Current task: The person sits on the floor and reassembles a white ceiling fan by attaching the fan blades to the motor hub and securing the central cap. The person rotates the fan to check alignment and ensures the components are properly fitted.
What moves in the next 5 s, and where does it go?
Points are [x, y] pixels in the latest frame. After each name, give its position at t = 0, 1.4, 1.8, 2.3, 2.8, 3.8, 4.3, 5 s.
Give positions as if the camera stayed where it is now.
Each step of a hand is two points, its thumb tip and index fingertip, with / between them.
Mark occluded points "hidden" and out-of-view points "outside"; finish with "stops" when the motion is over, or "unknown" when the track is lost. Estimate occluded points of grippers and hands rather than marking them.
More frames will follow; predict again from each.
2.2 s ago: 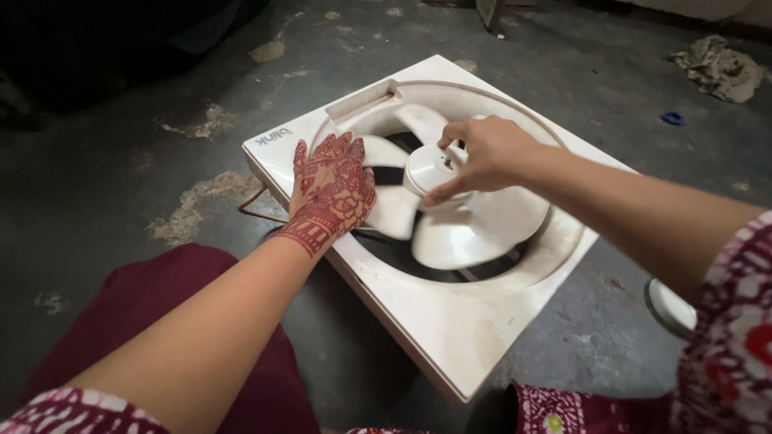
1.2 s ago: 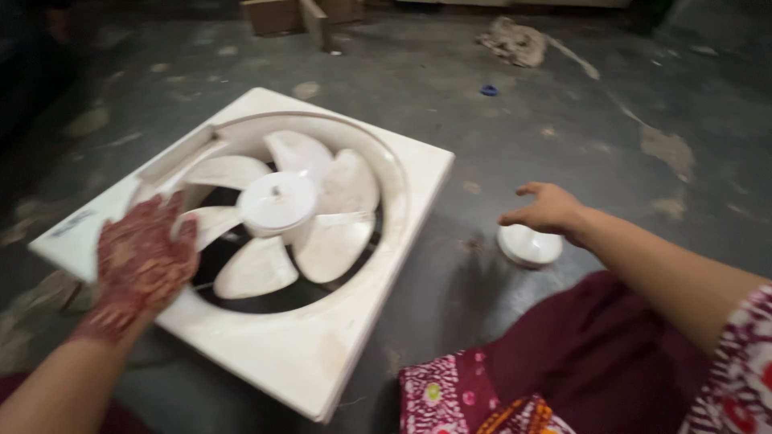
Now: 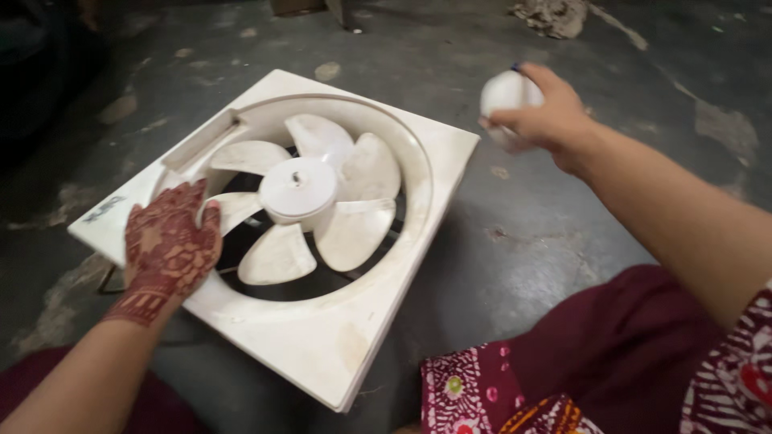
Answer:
round white fan cap: [511, 108] [279, 187] [284, 188] [286, 186] [283, 191] [282, 185] [287, 185] [289, 183]
left hand: [212, 209]/[198, 183] [211, 204]/[196, 175] [206, 205]/[199, 177] [209, 203]/[201, 177] [261, 219]/[234, 176] [298, 237]/[259, 182] [301, 237]/[261, 175] [303, 236]/[266, 176]
right hand: [489, 128]/[518, 73] [285, 221]/[278, 152] [296, 217]/[273, 152] [282, 223]/[291, 157] [262, 164]/[273, 140] [270, 214]/[282, 155] [272, 192]/[280, 150] [244, 193]/[305, 140]

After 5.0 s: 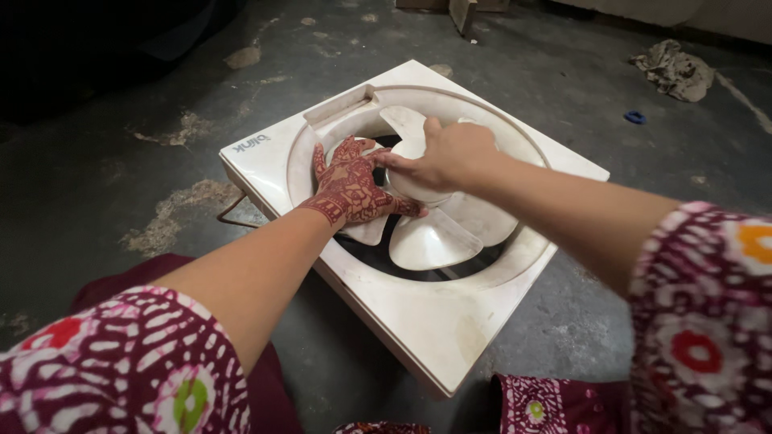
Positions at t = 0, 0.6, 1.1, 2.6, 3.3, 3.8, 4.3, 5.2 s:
right hand: [378, 166]/[436, 133] [445, 204]/[394, 149] [400, 190]/[424, 143] [438, 204]/[390, 146] [400, 138]/[464, 152] [446, 208]/[382, 157] [427, 209]/[388, 147] [410, 201]/[408, 135]

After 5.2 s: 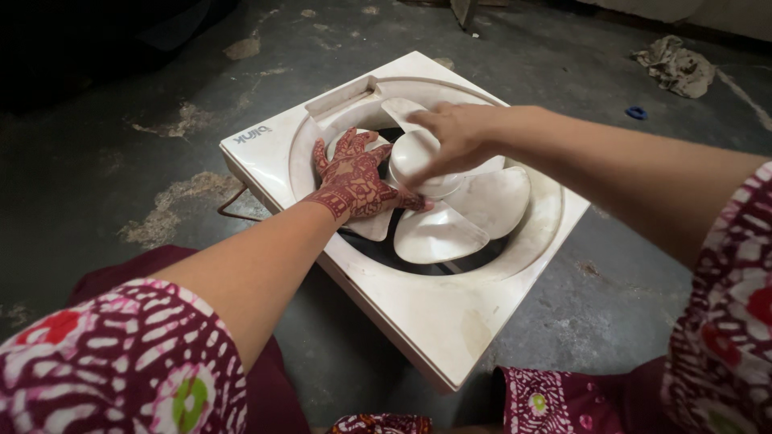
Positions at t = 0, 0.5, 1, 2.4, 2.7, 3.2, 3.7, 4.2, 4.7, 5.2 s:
right hand: [415, 195]/[412, 129] [408, 189]/[420, 135] [458, 196]/[389, 144] [402, 185]/[431, 132] [409, 195]/[386, 130] [414, 189]/[396, 137] [386, 171]/[422, 139] [423, 189]/[391, 143] [385, 155]/[425, 128] [427, 191]/[392, 144]

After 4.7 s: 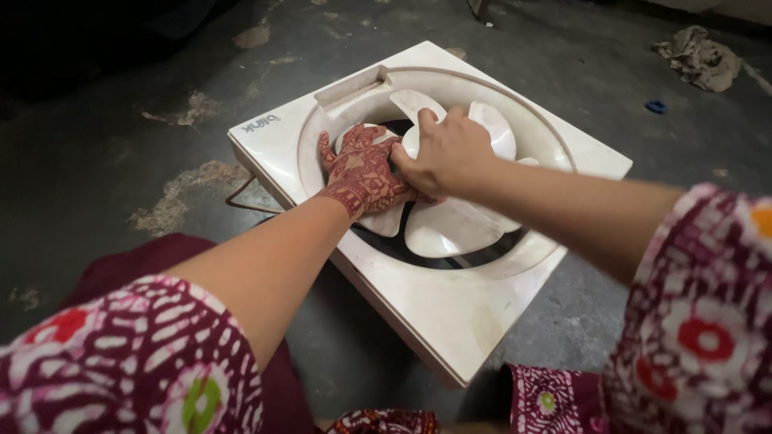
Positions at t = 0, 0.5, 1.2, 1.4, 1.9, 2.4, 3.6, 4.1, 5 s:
right hand: [390, 149]/[431, 122] [432, 186]/[397, 138] [396, 160]/[436, 122] [400, 138]/[428, 125] [425, 186]/[393, 143] [405, 174]/[413, 128] [423, 187]/[395, 139] [401, 170]/[418, 120] [425, 190]/[391, 148]

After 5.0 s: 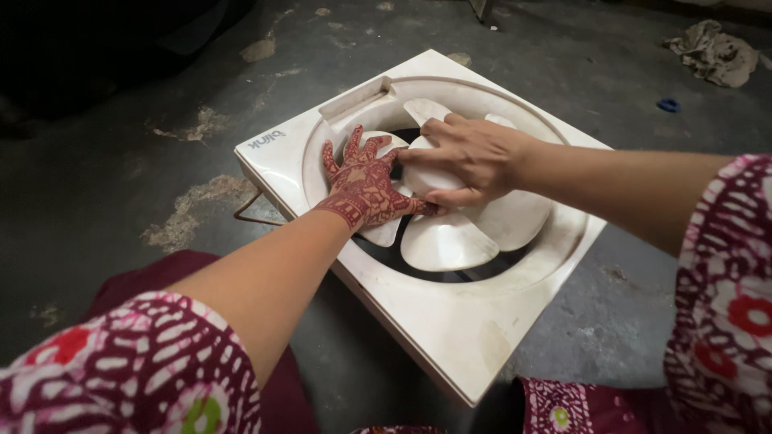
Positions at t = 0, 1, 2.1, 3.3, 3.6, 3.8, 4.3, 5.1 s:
left hand: [435, 220]/[401, 152] [439, 218]/[399, 150] [437, 217]/[401, 150] [435, 216]/[404, 146] [438, 211]/[404, 144] [445, 211]/[402, 143] [378, 124]/[381, 112] [298, 139]/[338, 127]
right hand: [433, 198]/[398, 156] [436, 200]/[400, 145] [398, 174]/[425, 126] [416, 188]/[411, 138] [416, 172]/[420, 135] [438, 152]/[444, 125] [540, 129]/[514, 121] [602, 149]/[548, 140]

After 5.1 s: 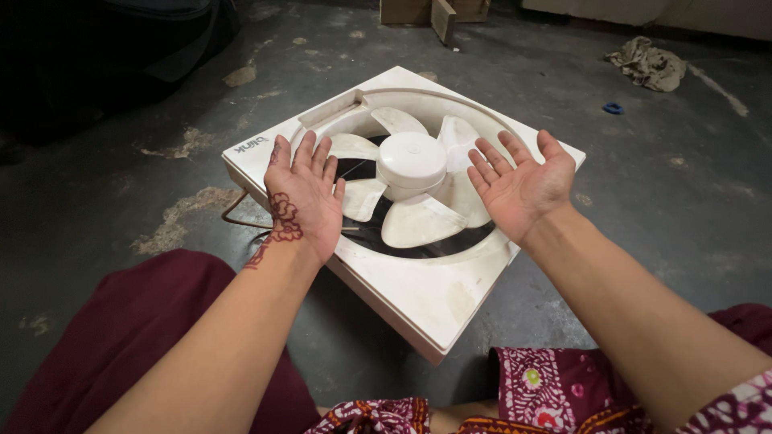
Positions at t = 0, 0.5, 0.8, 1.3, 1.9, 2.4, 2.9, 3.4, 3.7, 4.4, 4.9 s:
white square fan housing: [408, 193] [408, 193] [409, 192] [419, 141] [413, 114] stops
white six-blade fan rotor: [411, 178] [411, 178] [411, 178] [426, 136] [416, 115] stops
round white fan cap: [411, 162] [411, 162] [411, 162] [437, 125] [423, 120] stops
left hand: [277, 139]/[313, 130] [309, 174]/[207, 179] [316, 181]/[253, 187] [305, 104]/[255, 66] [291, 55]/[236, 20] [306, 59]/[266, 50] [302, 61]/[259, 53] [229, 124]/[223, 123] [254, 166]/[282, 153] [263, 149]/[298, 133] [274, 145]/[318, 129]
right hand: [541, 135]/[500, 133] [473, 142]/[472, 131] [471, 156]/[480, 130] [525, 131]/[559, 125] [516, 130]/[533, 118] [514, 142]/[534, 128] [527, 129]/[550, 121] [562, 117]/[537, 125] [562, 134]/[522, 137] [569, 138]/[521, 138] [570, 137]/[518, 135]

